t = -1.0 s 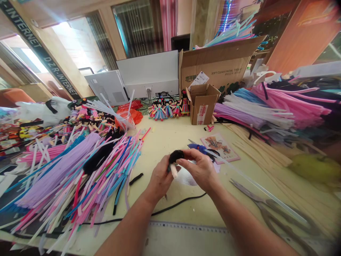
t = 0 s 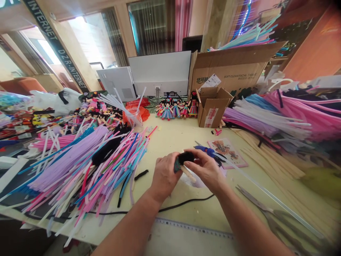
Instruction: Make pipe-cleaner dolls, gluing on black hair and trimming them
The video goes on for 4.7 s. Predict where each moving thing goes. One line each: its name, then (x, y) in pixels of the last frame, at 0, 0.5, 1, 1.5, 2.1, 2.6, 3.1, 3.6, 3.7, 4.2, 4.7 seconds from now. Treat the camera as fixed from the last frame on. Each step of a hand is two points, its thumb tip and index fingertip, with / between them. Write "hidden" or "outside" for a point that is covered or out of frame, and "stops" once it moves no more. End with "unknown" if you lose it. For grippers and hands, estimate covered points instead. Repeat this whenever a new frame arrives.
pipe-cleaner doll with black hair and striped skirt: (181, 163) (184, 162) (184, 164) (181, 160) (175, 161) (174, 160) (176, 156) (181, 159) stops
left hand: (185, 166)/(181, 155) (182, 168)/(183, 152) (181, 169)/(183, 157) (182, 168)/(181, 154) (180, 159)/(177, 151) (173, 155)/(177, 155) (182, 162)/(176, 151) (179, 164)/(180, 152) stops
right hand: (185, 162)/(184, 151) (188, 165)/(187, 148) (188, 169)/(186, 158) (193, 156)/(190, 145) (196, 150)/(189, 151) (194, 151)/(189, 153) (192, 154)/(191, 145) (186, 162)/(187, 146) (186, 163)/(184, 149) (185, 163)/(183, 156) (186, 162)/(182, 154)

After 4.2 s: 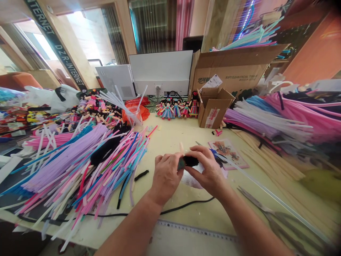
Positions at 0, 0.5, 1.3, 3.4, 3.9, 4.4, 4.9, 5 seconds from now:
pipe-cleaner doll with black hair and striped skirt: (184, 162) (184, 162) (167, 154) (186, 182) (186, 210) (175, 240) outside outside
large grey-handled scissors: (272, 215) (272, 215) (272, 215) outside (239, 217) (216, 219) (213, 221) (214, 221)
left hand: (181, 167)/(184, 155) (183, 167)/(185, 154) (171, 150)/(167, 146) (191, 176)/(196, 171) (188, 198)/(199, 196) (179, 214)/(186, 221) (185, 220)/(195, 231) (187, 222)/(197, 232)
right hand: (187, 164)/(186, 156) (188, 163)/(185, 155) (194, 157)/(191, 152) outside/(262, 240) (238, 223)/(234, 196) (221, 216)/(213, 198) (220, 222)/(213, 199) (221, 224)/(214, 200)

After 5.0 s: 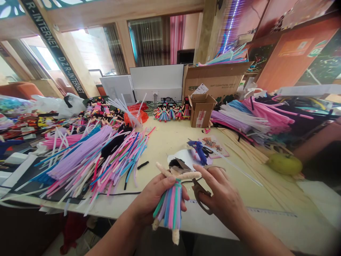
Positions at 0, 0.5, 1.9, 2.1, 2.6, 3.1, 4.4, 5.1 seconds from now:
pipe-cleaner doll with black hair and striped skirt: (172, 196) (175, 197) (174, 192) (175, 191) (174, 190) (174, 187) (175, 184) (176, 183)
large grey-handled scissors: (196, 182) (197, 184) (206, 181) (205, 180) (202, 179) stops
left hand: (175, 176)/(182, 182) (178, 177)/(186, 182) (178, 174)/(180, 180) (178, 174)/(181, 179) (181, 177)/(181, 175) (182, 175)/(181, 176) (183, 175)/(183, 173) (183, 174)/(183, 173)
right hand: (200, 184)/(194, 166) (200, 186)/(195, 166) (207, 179)/(203, 162) (207, 182)/(202, 164) (208, 180)/(200, 165) (211, 180)/(201, 164) (208, 183)/(200, 166) (210, 181)/(200, 164)

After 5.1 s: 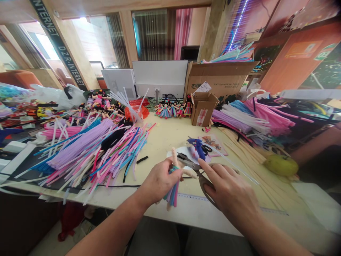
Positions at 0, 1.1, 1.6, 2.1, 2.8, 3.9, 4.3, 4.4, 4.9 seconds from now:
pipe-cleaner doll with black hair and striped skirt: (175, 178) (176, 177) (175, 174) (169, 170) (168, 167) (171, 168) stops
large grey-handled scissors: (201, 174) (202, 175) (205, 173) (203, 177) (205, 184) stops
left hand: (183, 169)/(182, 169) (182, 169)/(182, 169) (182, 167)/(180, 167) (175, 161)/(173, 161) (176, 163)/(176, 152) (179, 166)/(178, 163) (179, 166)/(180, 160) (179, 166)/(180, 161) (183, 167)/(183, 166)
right hand: (209, 177)/(200, 161) (208, 175)/(200, 163) (207, 174)/(201, 161) (202, 179)/(197, 164) (202, 188)/(191, 180) (197, 189)/(191, 179) (200, 188)/(192, 181) (200, 187)/(193, 180) (203, 187)/(193, 182)

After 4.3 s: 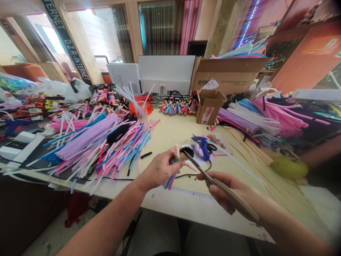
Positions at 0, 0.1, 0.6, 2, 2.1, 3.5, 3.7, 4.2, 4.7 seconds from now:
pipe-cleaner doll with black hair and striped skirt: (176, 165) (176, 165) (178, 166) (182, 168) (182, 168) (175, 163) (173, 163) (172, 166) (168, 167)
large grey-handled scissors: (211, 181) (211, 181) (212, 181) (208, 181) (208, 181) (221, 170) (218, 172) (216, 176) (208, 173)
left hand: (185, 162)/(185, 157) (185, 163)/(186, 158) (189, 164)/(188, 163) (193, 165)/(194, 162) (193, 165)/(194, 162) (180, 155)/(178, 155) (177, 156)/(174, 152) (175, 157)/(174, 157) (172, 158)/(170, 159)
right hand: (206, 186)/(197, 178) (206, 185)/(197, 178) (209, 185)/(198, 179) (216, 181)/(196, 181) (216, 181)/(197, 182) (217, 177)/(214, 160) (218, 179)/(214, 164) (221, 179)/(215, 162) (214, 181)/(207, 170)

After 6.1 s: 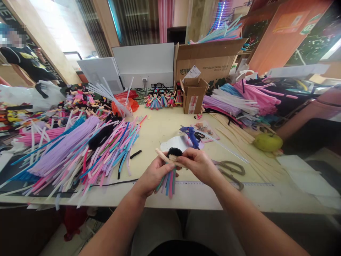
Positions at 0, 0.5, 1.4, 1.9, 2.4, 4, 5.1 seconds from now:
pipe-cleaner doll with black hair and striped skirt: (170, 171) (171, 168) (152, 168) (151, 169) (150, 170) (160, 134) (167, 129)
tiny black pipe-cleaner trimmings: (184, 168) (184, 168) (184, 168) (179, 165) (172, 154) hidden hidden
left hand: (177, 163)/(176, 155) (178, 160)/(178, 154) (153, 160)/(154, 159) (152, 161)/(152, 159) (151, 161)/(152, 159) (160, 127)/(160, 126) (168, 131)/(167, 124)
right hand: (177, 157)/(182, 164) (180, 151)/(177, 155) (189, 168)/(188, 170) (182, 164)/(182, 167) (175, 152)/(177, 154) unknown

